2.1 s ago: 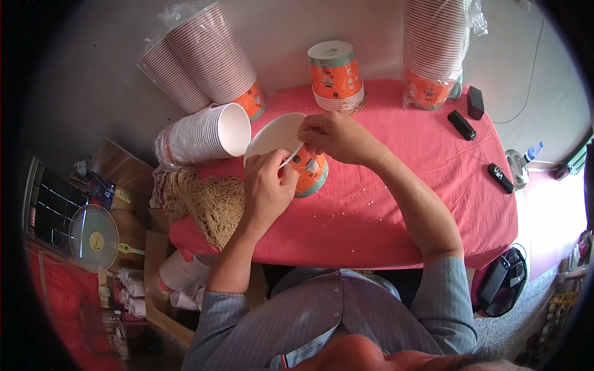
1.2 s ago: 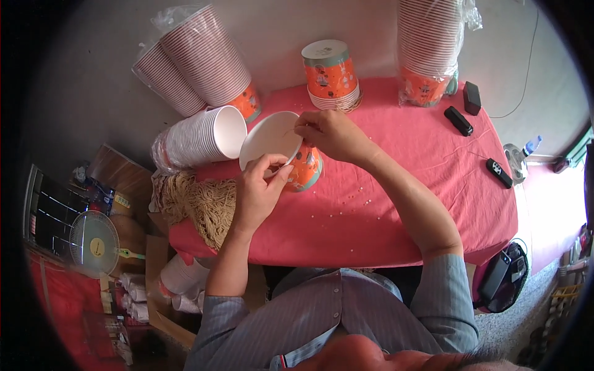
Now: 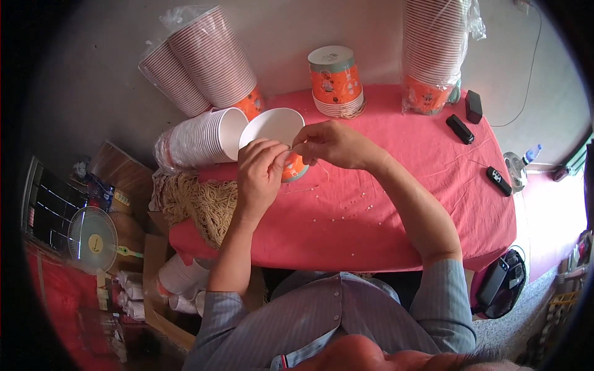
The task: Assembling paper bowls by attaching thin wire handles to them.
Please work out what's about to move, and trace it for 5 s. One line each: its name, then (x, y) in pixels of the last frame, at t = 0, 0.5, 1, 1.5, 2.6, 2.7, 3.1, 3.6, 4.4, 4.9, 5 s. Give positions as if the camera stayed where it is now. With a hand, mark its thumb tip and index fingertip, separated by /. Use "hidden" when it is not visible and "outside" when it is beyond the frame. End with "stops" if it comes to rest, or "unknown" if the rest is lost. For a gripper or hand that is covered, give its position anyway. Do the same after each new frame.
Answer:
orange paper bowl with white interior: (275, 141) (275, 142) (277, 143) (278, 143) (278, 141) (277, 141) (277, 141) (277, 142) (275, 145) (271, 148) (262, 136)
thin tan wire handle: (316, 162) (296, 154) (293, 158) (294, 158) (327, 173) (328, 173) (329, 174) (329, 176) (327, 172) (284, 150) (290, 155)
left hand: (286, 153)/(283, 146) (281, 152)/(279, 155) (276, 148)/(274, 161) (284, 151)/(280, 161) (282, 150)/(277, 153) (282, 150)/(277, 153) (283, 150)/(278, 153) (288, 151)/(282, 152) (290, 144)/(295, 142) (268, 147)/(267, 140) (279, 165)/(279, 159)
right hand: (299, 150)/(298, 153) (295, 151)/(294, 157) (294, 156)/(292, 160) (292, 156)/(292, 162) (301, 139)/(299, 137) (301, 140)/(299, 137) (301, 142)/(300, 137) (303, 142)/(302, 137) (304, 145)/(303, 141) (305, 150)/(306, 151) (303, 149)/(303, 152)

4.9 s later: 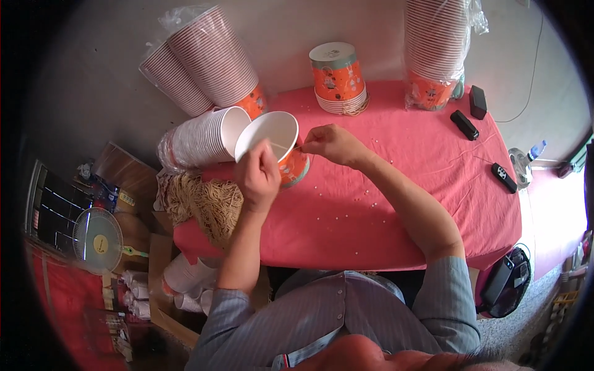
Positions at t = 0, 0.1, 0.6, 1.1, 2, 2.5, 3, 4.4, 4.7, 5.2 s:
orange paper bowl with white interior: (273, 147) (288, 113) stops
thin tan wire handle: (286, 148) (292, 153) (295, 159) (294, 166) (291, 158) (304, 135) (303, 134) (310, 137) (308, 134) (305, 133)
left hand: (270, 145)/(268, 139) (282, 164)/(281, 157) (296, 170)/(295, 166) (298, 175)/(298, 167) (290, 151)/(294, 149) (301, 128)/(305, 130) (299, 136)/(302, 136) (305, 137)/(309, 136) stops
right hand: (308, 148)/(309, 148) (305, 146)/(306, 150) (305, 149)/(302, 163) (294, 165)/(303, 177) (296, 168)/(302, 171) (312, 143)/(318, 145) (311, 128)/(314, 113) (325, 138)/(317, 145) (322, 124)/(315, 133) (308, 125)/(308, 129)

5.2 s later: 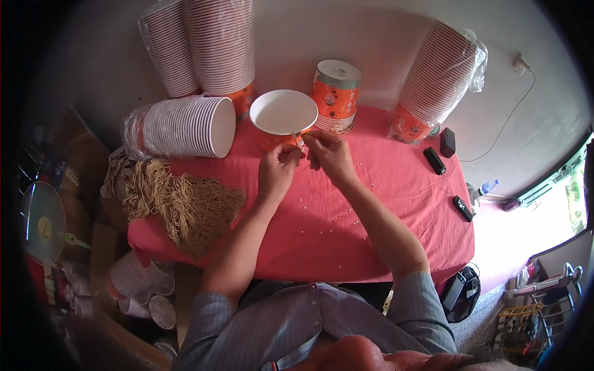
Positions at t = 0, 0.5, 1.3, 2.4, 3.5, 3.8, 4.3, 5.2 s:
left hand: (300, 150)/(299, 151) (294, 153)/(291, 150) (294, 153)/(292, 145) (292, 148)/(287, 130) (296, 146)/(296, 146) (298, 149)/(299, 149) (299, 151)/(300, 148) (296, 148)/(301, 144)
right hand: (307, 136)/(303, 139) (303, 145)/(297, 137) (311, 144)/(308, 138) (308, 147)/(306, 142) (309, 154)/(308, 151) (307, 153)/(303, 150) (307, 149)/(303, 150) (312, 149)/(308, 151)

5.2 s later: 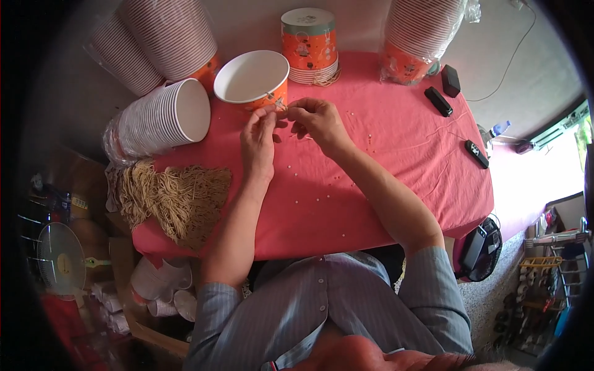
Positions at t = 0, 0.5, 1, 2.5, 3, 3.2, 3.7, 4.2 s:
left hand: (272, 111)/(279, 106) (278, 108)/(285, 111) (276, 109)/(283, 110) (272, 111)/(274, 113) (286, 117)/(284, 112) (286, 120)/(286, 115) (290, 118)/(291, 114) (282, 116)/(286, 119)
right hand: (292, 108)/(288, 111) (289, 117)/(286, 120) (298, 112)/(291, 112) (296, 121)/(293, 125) stops

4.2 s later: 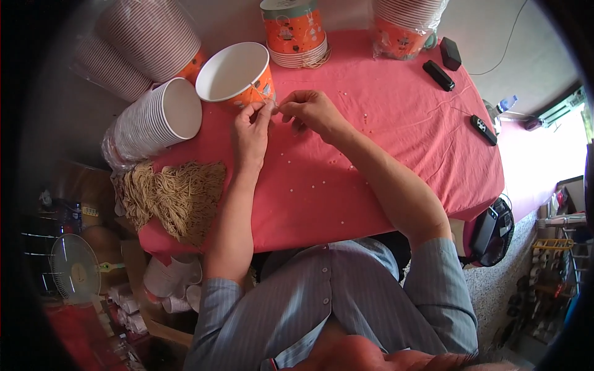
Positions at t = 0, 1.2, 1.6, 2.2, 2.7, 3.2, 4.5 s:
orange paper bowl with white interior: (238, 80) (238, 80) (238, 80) (238, 80) (238, 80) (239, 84) (246, 90)
thin tan wire handle: (267, 100) (273, 102) (266, 102) (266, 94) (262, 100) (253, 98) (264, 72)
left hand: (270, 103)/(275, 106) (269, 104)/(274, 108) (256, 100)/(261, 103) (238, 98)/(238, 96) (264, 110)/(262, 101) (249, 101)/(245, 94) (251, 105)/(249, 101)
right hand: (284, 107)/(281, 111) (286, 102)/(283, 106) (284, 107)/(282, 111) (286, 99)/(281, 99) (278, 110)/(272, 106) (269, 103)/(261, 103) (276, 59)/(267, 54)

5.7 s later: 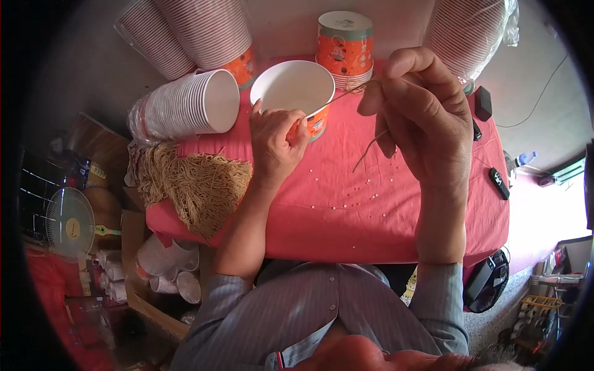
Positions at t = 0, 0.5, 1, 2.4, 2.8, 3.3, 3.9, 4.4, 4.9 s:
orange paper bowl with white interior: (293, 97) (295, 97) (299, 97) (320, 115) (344, 127) (362, 131) stops
thin tan wire handle: (357, 88) (375, 95) (396, 88) (354, 88) (364, 82) (332, 96) (333, 97) (331, 97) (328, 103)
left hand: (303, 121)/(302, 117) (302, 122)/(301, 118) (308, 121)/(304, 115) (287, 90)/(294, 89) (310, 95)/(316, 98) (321, 102)/(330, 105) stops
right hand: (401, 76)/(380, 63) (432, 90)/(403, 72) (528, 96)/(502, 52) (351, 89)/(352, 86) (359, 75)/(361, 69) (337, 100)/(339, 98) (343, 101)/(345, 100) (341, 102)/(340, 102) (337, 106)/(336, 106)

